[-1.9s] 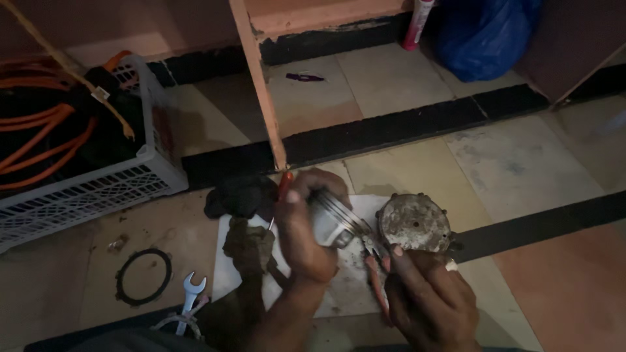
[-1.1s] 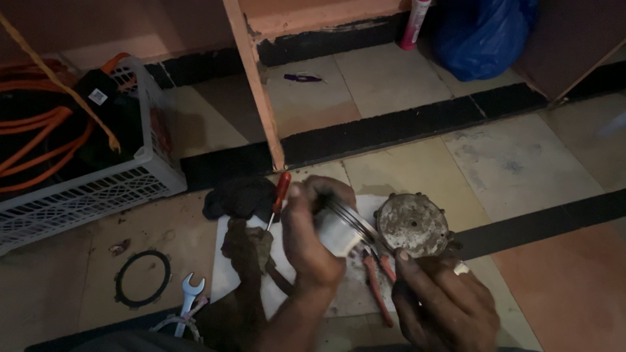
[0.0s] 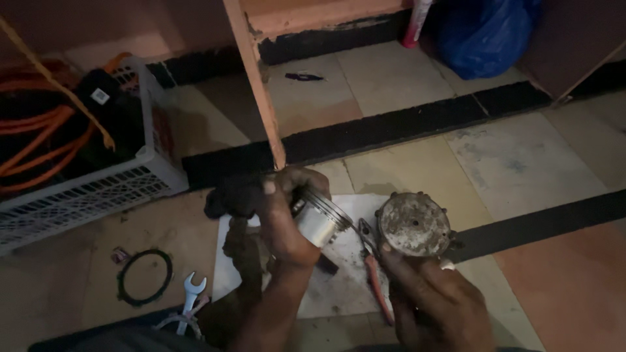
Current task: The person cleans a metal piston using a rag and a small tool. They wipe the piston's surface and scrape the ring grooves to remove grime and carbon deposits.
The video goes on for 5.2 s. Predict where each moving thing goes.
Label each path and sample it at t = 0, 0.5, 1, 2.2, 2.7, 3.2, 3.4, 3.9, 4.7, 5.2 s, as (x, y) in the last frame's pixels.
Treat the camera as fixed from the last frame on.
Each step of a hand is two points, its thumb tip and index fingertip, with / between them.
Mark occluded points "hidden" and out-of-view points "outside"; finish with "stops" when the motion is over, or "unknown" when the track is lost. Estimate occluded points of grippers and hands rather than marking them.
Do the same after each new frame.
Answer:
metal piston: (321, 219) (350, 221) (377, 244) (382, 212) (387, 216) (388, 219) (399, 223) (402, 225) (379, 219) (394, 225)
orange hacksaw blade: (370, 241) (380, 231) (416, 237) (432, 226) (433, 225) (431, 228) (427, 234) (425, 237) (422, 225) (418, 235)
left hand: (268, 180)/(320, 189) (320, 199)/(351, 196) (346, 220)/(369, 208) (363, 208)/(368, 178) (359, 208)/(372, 183) (356, 214)/(371, 189) (372, 212)/(383, 186) (381, 216)/(387, 189) (338, 198)/(384, 195) (354, 201)/(394, 192)
right hand: (400, 291)/(386, 249) (394, 265)/(394, 243) (383, 270)/(409, 218) (448, 235)/(441, 220) (445, 231)/(443, 217) (450, 234)/(441, 212) (450, 241)/(442, 223) (443, 239)/(439, 223) (437, 233)/(434, 213) (444, 241)/(433, 224)

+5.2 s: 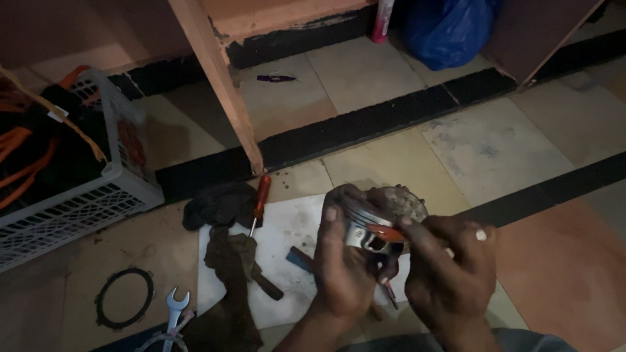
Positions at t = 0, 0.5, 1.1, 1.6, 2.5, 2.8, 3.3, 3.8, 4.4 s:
metal piston: (368, 227) (359, 225) (370, 220) (370, 217) (370, 225) (350, 218) (368, 230) (344, 222) (350, 224)
orange hacksaw blade: (393, 235) (386, 233) (399, 225) (404, 226) (386, 228) (396, 220) (386, 230) (397, 222) (399, 231)
left hand: (326, 205)/(366, 194) (315, 202)/(368, 197) (330, 190)/(366, 177) (347, 209)/(358, 187) (331, 195)/(362, 190) (305, 189)/(343, 188) (326, 205)/(361, 198) (318, 197)/(352, 195) (319, 198)/(358, 196)
right hand: (419, 238)/(406, 222) (413, 242)/(401, 225) (427, 234)/(411, 216) (431, 234)/(415, 215) (413, 239)/(399, 221) (418, 229)/(406, 208) (418, 240)/(402, 220) (418, 231)/(411, 217) (422, 239)/(411, 224)

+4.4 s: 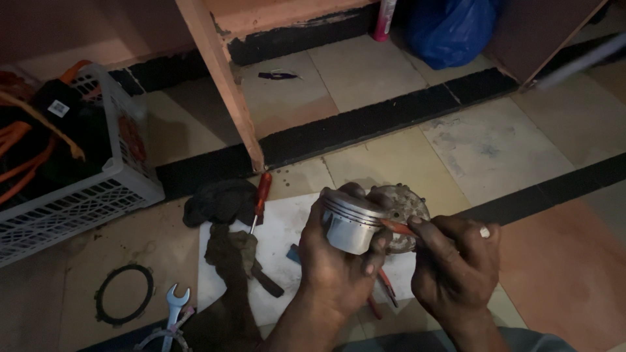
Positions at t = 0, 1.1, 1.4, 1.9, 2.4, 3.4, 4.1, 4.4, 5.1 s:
metal piston: (352, 221) (366, 223) (382, 228) (358, 223) (354, 222) (355, 224) (373, 231) (347, 217) (365, 220)
orange hacksaw blade: (402, 229) (407, 227) (406, 232) (399, 223) (404, 222) (407, 228) (434, 226) (455, 195) (430, 219)
left hand: (321, 194)/(361, 193) (324, 187)/(363, 192) (357, 192)/(374, 195) (317, 192)/(354, 198) (317, 186)/(353, 196) (321, 187)/(364, 195) (349, 205)/(368, 204) (305, 184)/(354, 189) (317, 193)/(376, 179)
right hand: (425, 238)/(415, 222) (434, 240)/(423, 217) (430, 234)/(421, 219) (428, 238)/(412, 216) (429, 242)/(415, 215) (433, 241)/(421, 216) (394, 238)/(394, 214) (445, 203)/(452, 179) (454, 219)/(445, 210)

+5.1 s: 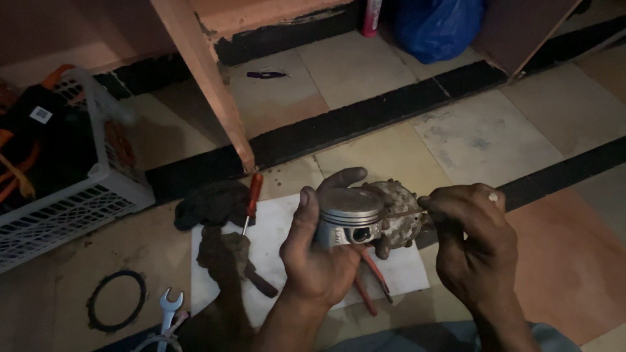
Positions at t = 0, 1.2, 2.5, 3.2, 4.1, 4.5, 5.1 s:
metal piston: (349, 216) (352, 221) (351, 223) (351, 219) (357, 214) (368, 209) (367, 218)
orange hacksaw blade: (415, 212) (399, 218) (399, 217) (396, 218) (411, 211) (422, 210) (412, 215)
left hand: (301, 190)/(359, 174) (301, 193)/(352, 190) (303, 196)/(350, 196) (306, 195)/(349, 196) (323, 201)/(363, 165) (326, 196)/(361, 166) (321, 199)/(361, 181)
right hand: (439, 212)/(429, 203) (427, 220)/(417, 209) (427, 222)/(416, 209) (420, 219)/(413, 210) (439, 216)/(428, 208) (449, 212)/(439, 203) (430, 214)/(424, 204)

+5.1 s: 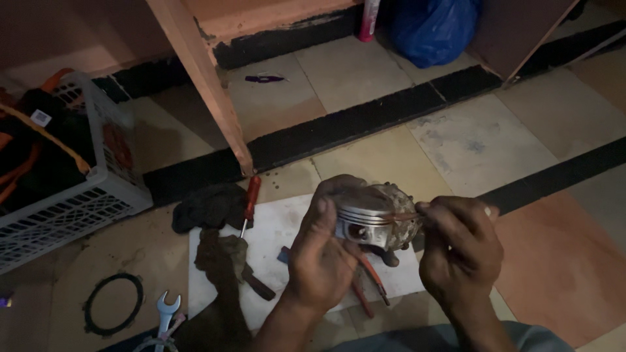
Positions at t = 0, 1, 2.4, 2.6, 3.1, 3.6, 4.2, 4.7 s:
metal piston: (365, 219) (348, 222) (361, 231) (336, 226) (337, 225) (336, 226) (320, 223) (319, 214)
orange hacksaw blade: (409, 216) (404, 216) (380, 232) (385, 225) (392, 227) (381, 224) (387, 212) (382, 215)
left hand: (319, 200)/(358, 182) (297, 190)/(352, 178) (321, 198)/(356, 184) (280, 197)/(330, 189) (280, 195)/(337, 186) (303, 192)/(341, 194) (292, 193)/(326, 196) (295, 188)/(326, 191)
right hand: (427, 215)/(421, 205) (431, 226)/(420, 208) (413, 244)/(398, 229) (411, 234)/(399, 220) (416, 232)/(407, 221) (410, 234)/(397, 220) (403, 225)/(396, 215) (401, 230)/(392, 218)

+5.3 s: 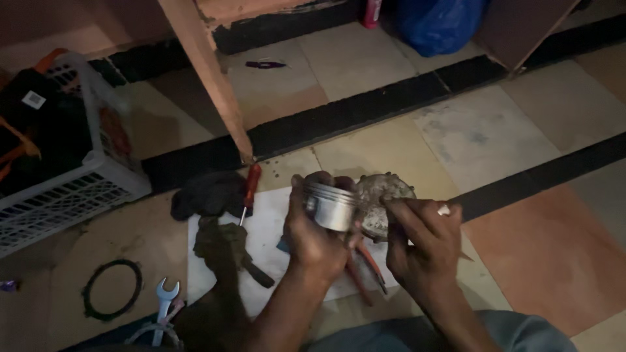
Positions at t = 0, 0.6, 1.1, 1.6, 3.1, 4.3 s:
metal piston: (332, 206) (350, 216) (338, 213) (326, 207) (320, 191) (291, 193)
orange hacksaw blade: (460, 253) (485, 269) (433, 287) (500, 261) (492, 313) (492, 313)
dirty olive-brown rag: (221, 266) (221, 266) (221, 266) (221, 266) (221, 266) (334, 253)
left hand: (292, 183)/(327, 183) (311, 190)/(336, 186) (305, 201)/(334, 198) (298, 191)/(324, 191) (279, 172)/(305, 166) (314, 209)/(302, 168)
right hand: (399, 221)/(389, 201) (380, 228)/(375, 199) (378, 227)/(361, 208) (375, 229)/(370, 199) (365, 239)/(352, 209) (376, 202)/(364, 190)

